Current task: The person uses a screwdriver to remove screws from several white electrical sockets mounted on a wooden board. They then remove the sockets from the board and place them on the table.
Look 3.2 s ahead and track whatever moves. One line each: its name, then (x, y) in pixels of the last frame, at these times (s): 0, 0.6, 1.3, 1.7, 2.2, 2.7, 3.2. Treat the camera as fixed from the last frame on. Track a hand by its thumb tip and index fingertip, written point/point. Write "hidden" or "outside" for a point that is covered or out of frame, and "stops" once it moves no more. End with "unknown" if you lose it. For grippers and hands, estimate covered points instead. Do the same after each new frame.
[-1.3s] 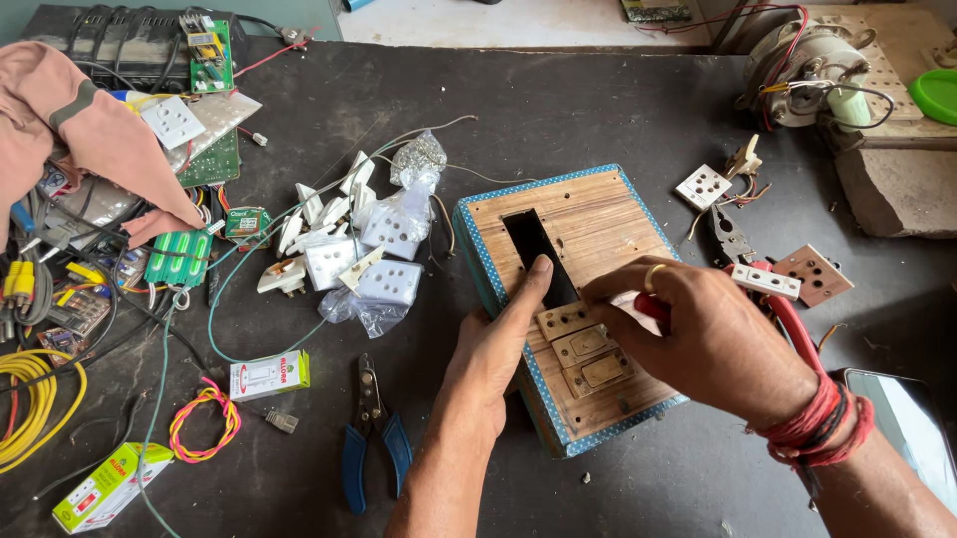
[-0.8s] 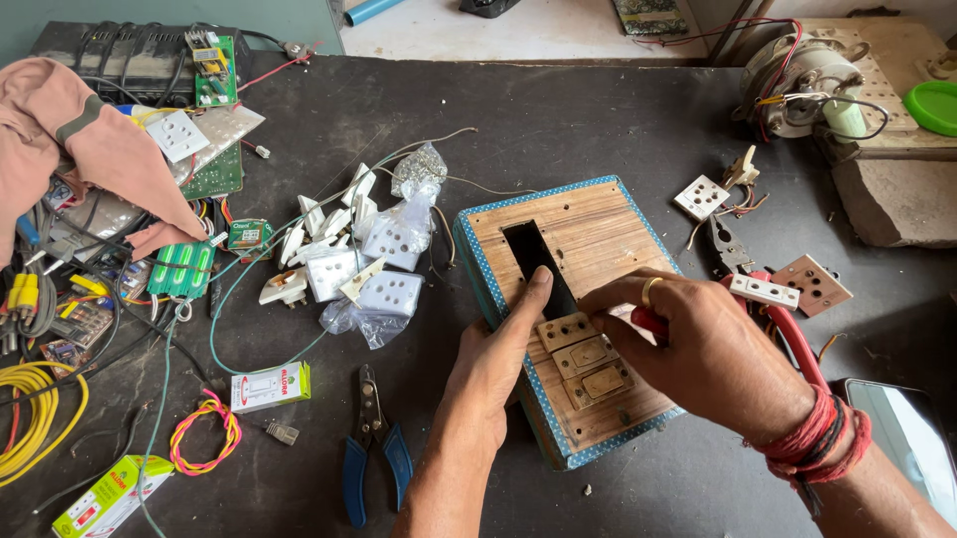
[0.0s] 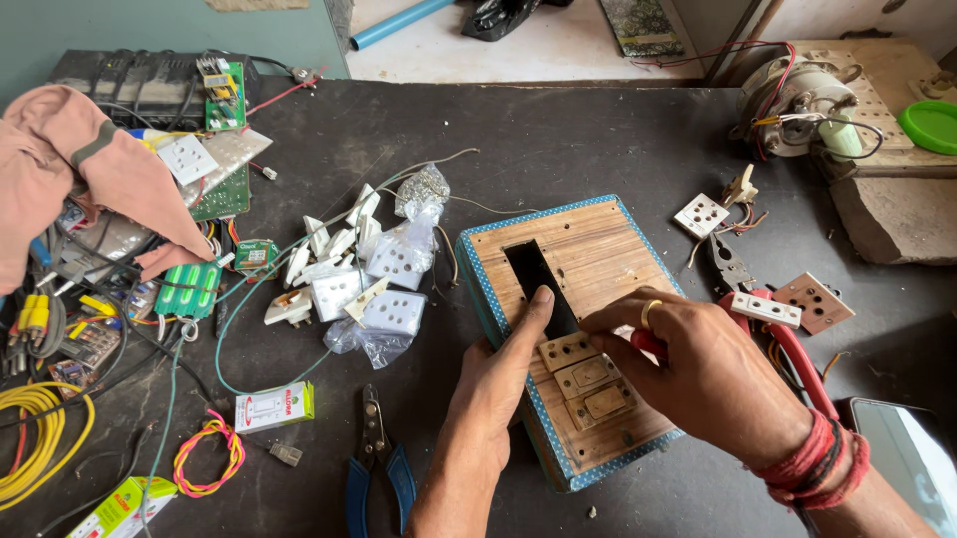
wooden switchboard box with blue edging: (580, 339) (600, 340) (585, 332) (634, 268) (622, 291) (593, 341) (566, 359)
red-handled screwdriver: (644, 342) (766, 304) (645, 338) (695, 326) hidden hidden hidden
left hand: (548, 300)/(526, 319) (522, 289)/(507, 328) (502, 277)/(533, 277) (616, 300)/(637, 284) (486, 276)/(487, 295) (477, 295)/(461, 324) (487, 319)/(457, 323)
right hand: (596, 348)/(588, 323) (701, 317)/(697, 304) (592, 343)/(568, 302) (709, 258)/(641, 233) (727, 268)/(646, 263) (656, 341)/(676, 324) (692, 326)/(664, 295)

